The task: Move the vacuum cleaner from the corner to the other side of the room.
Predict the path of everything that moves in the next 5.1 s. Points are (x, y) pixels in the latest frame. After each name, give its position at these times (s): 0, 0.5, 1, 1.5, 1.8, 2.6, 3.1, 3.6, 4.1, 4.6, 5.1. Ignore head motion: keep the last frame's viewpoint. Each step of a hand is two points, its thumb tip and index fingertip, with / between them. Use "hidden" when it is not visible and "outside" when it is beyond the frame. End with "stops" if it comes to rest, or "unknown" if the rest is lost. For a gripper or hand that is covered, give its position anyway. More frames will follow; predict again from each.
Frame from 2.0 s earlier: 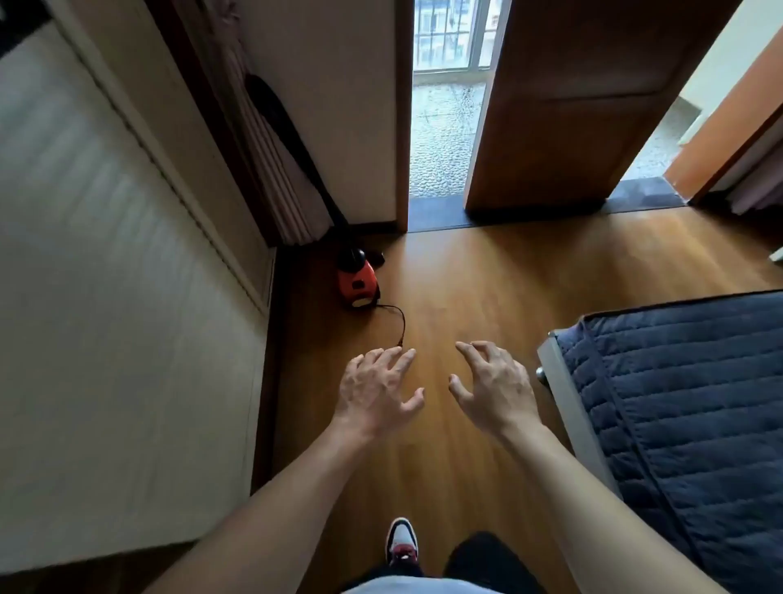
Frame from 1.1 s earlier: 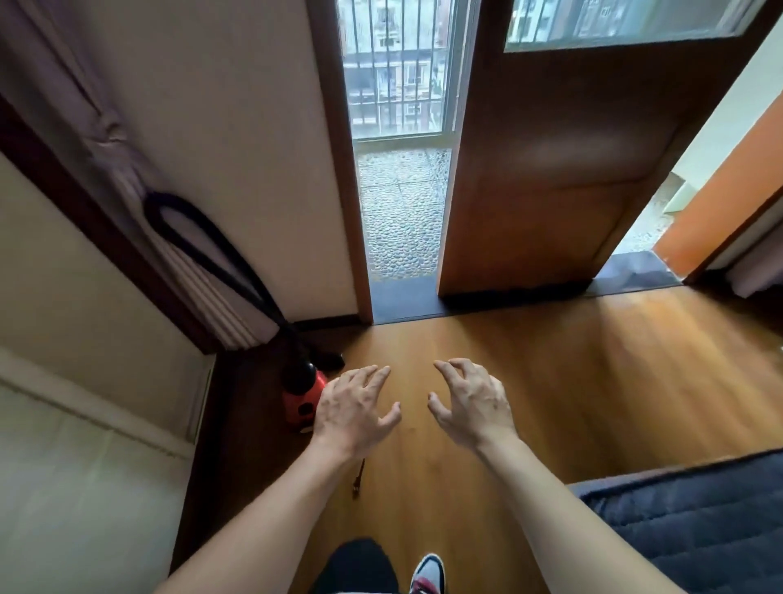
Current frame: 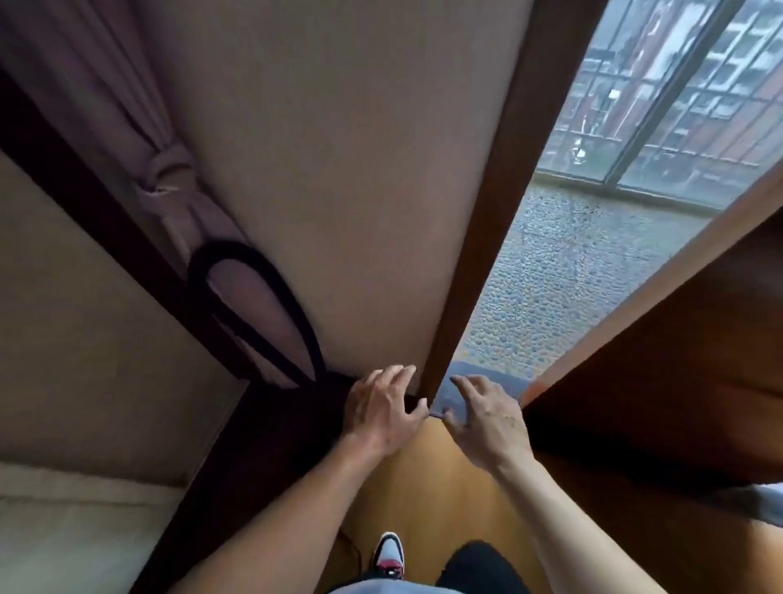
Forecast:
red and black vacuum cleaner: (325, 465) (325, 465) (325, 465) (325, 465) (325, 465) (322, 476) (323, 478) (324, 479) (315, 474) (287, 486) (238, 537)
black power cord with plug: (356, 554) (356, 554) (356, 554) (356, 554) (356, 554) hidden hidden hidden hidden (319, 550) outside
left hand: (422, 399)/(411, 365) (334, 386)/(303, 369) (331, 439)/(301, 443) (320, 449)/(297, 451) (318, 458)/(300, 456) (319, 455)/(311, 456) (319, 455)/(315, 459) (318, 458)/(317, 469) (310, 457)/(310, 467) (274, 457)/(274, 471) (179, 507)/(176, 547)
right hand: (443, 407)/(454, 377) (373, 375)/(365, 350) (362, 411)/(350, 389) (343, 412)/(332, 395) (329, 412)/(321, 396) (307, 399)/(302, 387) (301, 405)/(301, 398) (301, 410)/(306, 407) (298, 414)/(304, 411) (257, 405)/(261, 397) (149, 443)/(149, 423)

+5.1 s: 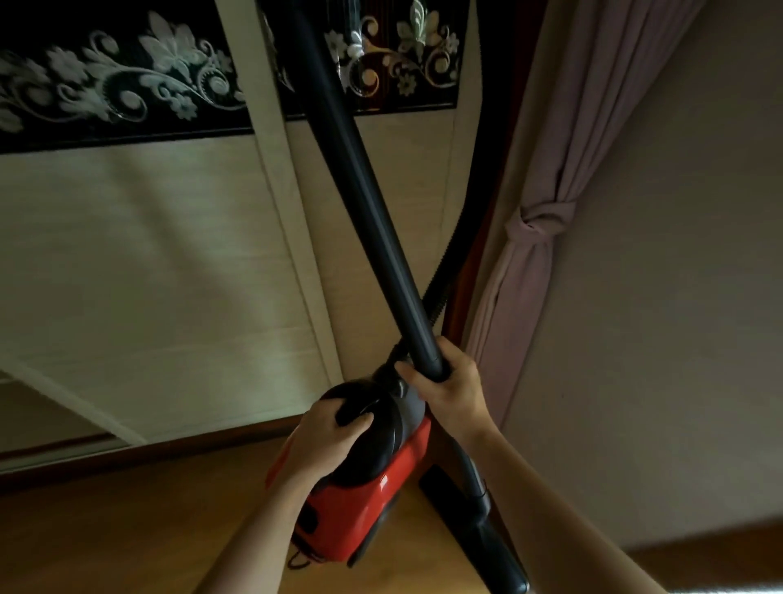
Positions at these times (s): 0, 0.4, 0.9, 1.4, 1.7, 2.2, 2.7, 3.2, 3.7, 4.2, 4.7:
red and black vacuum cleaner: (361, 472) (316, 514) (290, 562) outside outside outside outside outside outside hidden hidden
black power cord with plug: (297, 562) outside outside outside outside outside outside outside outside outside outside
left hand: (370, 415)/(352, 435) (325, 415)/(310, 443) (256, 443)/(259, 464) (22, 577)/outside outside outside outside outside outside unknown
right hand: (400, 367)/(409, 357) (377, 365)/(393, 367) (301, 372)/(313, 371) (86, 473)/(117, 470) outside outside outside outside outside unknown

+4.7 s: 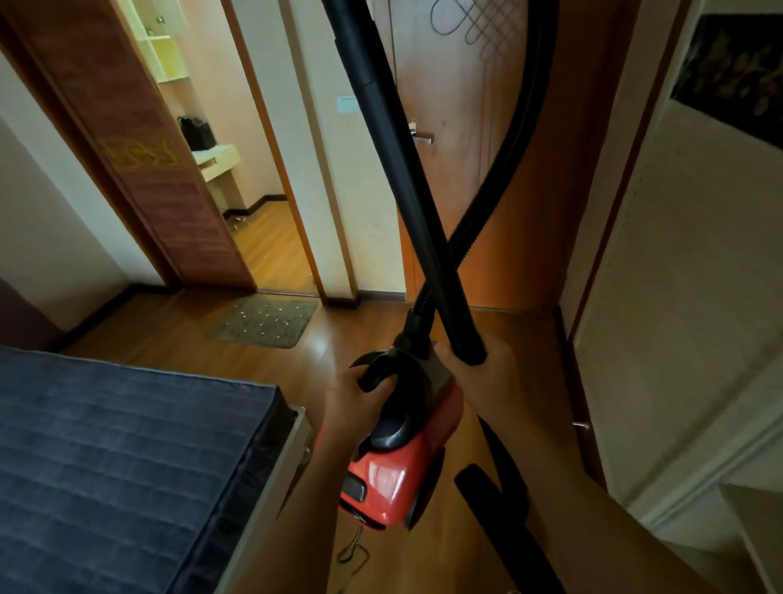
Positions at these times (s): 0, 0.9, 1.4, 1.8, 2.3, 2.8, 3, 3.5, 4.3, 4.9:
red and black vacuum cleaner: (396, 438) (396, 261) (337, 223) (296, 215) (255, 200) (210, 210) (178, 216) (121, 216) (59, 205) (21, 209)
black power cord with plug: (352, 555) (399, 308) (331, 259) (303, 251) (284, 224) (237, 226) (200, 234) (137, 234) (87, 214) (36, 218)
left hand: (391, 379)/(388, 393) (382, 239)/(383, 242) (331, 210)/(330, 215) (285, 211)/(286, 212) (234, 195)/(238, 202) (185, 206)/(187, 212) (157, 212)/(160, 217) (101, 212)/(104, 216) (41, 204)/(44, 205) (12, 212)/(11, 212)
right hand: (435, 346)/(454, 353) (409, 210)/(415, 205) (342, 183)/(346, 177) (295, 176)/(298, 173) (246, 167)/(253, 173) (195, 182)/(203, 184) (160, 189)/(167, 190) (107, 191)/(115, 192) (53, 183)/(58, 185) (16, 185)/(23, 189)

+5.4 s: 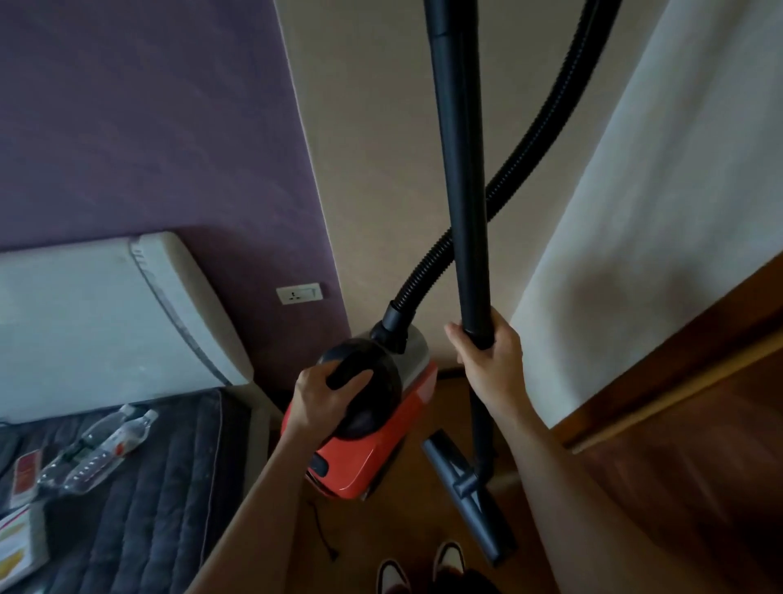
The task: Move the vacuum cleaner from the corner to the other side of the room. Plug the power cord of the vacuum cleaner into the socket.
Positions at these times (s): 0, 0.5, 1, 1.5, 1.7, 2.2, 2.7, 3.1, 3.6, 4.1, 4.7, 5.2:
red and black vacuum cleaner: (361, 416) (373, 384) (376, 405) (395, 421) (405, 423) (424, 429) (431, 426) (431, 425) (427, 420) (423, 422) (419, 422) (409, 428)
black power cord with plug: (321, 529) (304, 461) (299, 440) (297, 430) stops
left hand: (365, 374)/(359, 386) (372, 349)/(369, 354) (382, 385)/(380, 378) (402, 405)/(400, 401) (413, 407)/(413, 403) (434, 411)/(435, 410) (443, 409)/(444, 405) (441, 408)/(440, 399) (441, 404)/(440, 397) (439, 405)/(439, 399) (406, 416)/(402, 405) (382, 433)/(379, 424)
right hand: (448, 325)/(458, 327) (463, 298)/(469, 302) (449, 334)/(455, 332) (457, 363)/(461, 366) (459, 362)/(462, 361) (478, 364)/(482, 368) (482, 363)/(485, 366) (480, 364)/(482, 371) (480, 360)/(482, 363) (476, 367)/(481, 367) (432, 390)/(434, 380) (398, 422)/(394, 408)

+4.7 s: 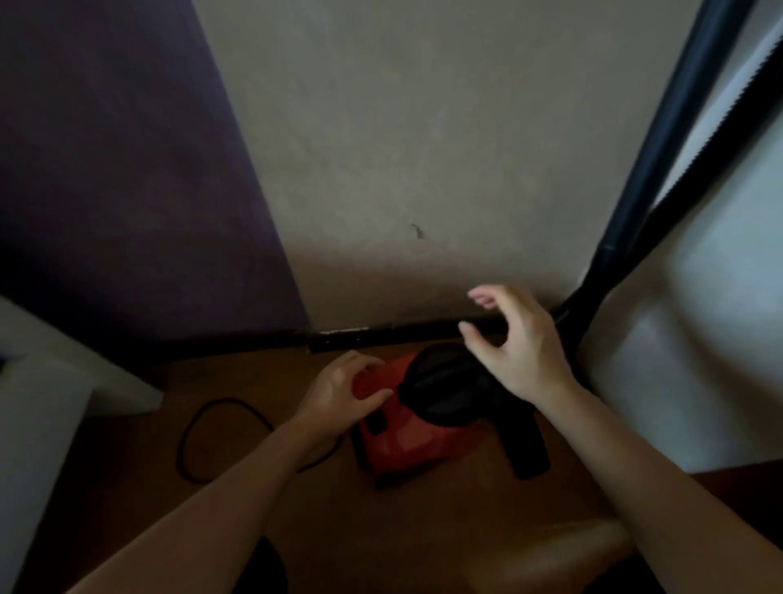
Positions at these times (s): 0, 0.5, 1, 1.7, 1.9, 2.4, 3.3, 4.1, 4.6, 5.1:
red and black vacuum cleaner: (422, 410) (396, 424) (398, 418) stops
black power cord with plug: (202, 410) (202, 410) (202, 410) (176, 437) (171, 449) (163, 477) (162, 492) (157, 501) stops
left hand: (391, 392)/(383, 367) (334, 430)/(329, 409) (356, 418)/(349, 408) (354, 435)/(345, 432) (357, 457)/(350, 456) (346, 488)/(345, 490) (355, 447)/(357, 451) (319, 454)/(327, 438) (341, 459)/(341, 426) (333, 420)/(337, 415)
right hand: (467, 323)/(474, 298) (370, 408)/(364, 373) (387, 414)/(379, 377) (393, 409)/(392, 389) (393, 405)/(407, 391) (387, 403)/(402, 387) stops

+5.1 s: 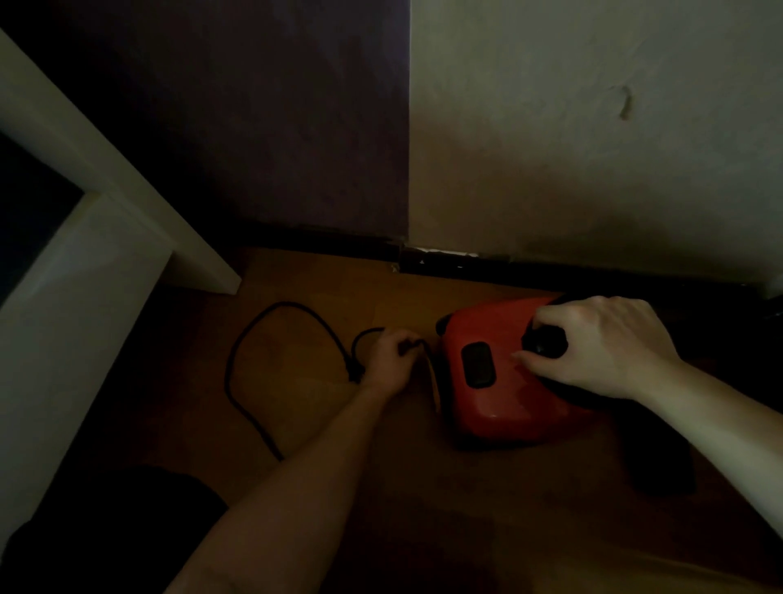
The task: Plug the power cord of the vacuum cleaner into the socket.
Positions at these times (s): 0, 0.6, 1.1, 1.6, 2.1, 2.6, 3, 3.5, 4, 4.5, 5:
black power cord with plug: (228, 377) (226, 384) (225, 392) (323, 374) (319, 376) (323, 381) (326, 384) (315, 380) (318, 386) (317, 391) (322, 380)
left hand: (417, 351)/(423, 346) (448, 410)/(425, 408) (449, 417)/(443, 435) (424, 408)/(426, 413) (429, 381)/(442, 370) (439, 410)/(437, 419) (433, 431)/(436, 429) (427, 387)/(436, 381) (447, 406)/(437, 421) (427, 425)/(430, 432) (423, 356)/(426, 353)

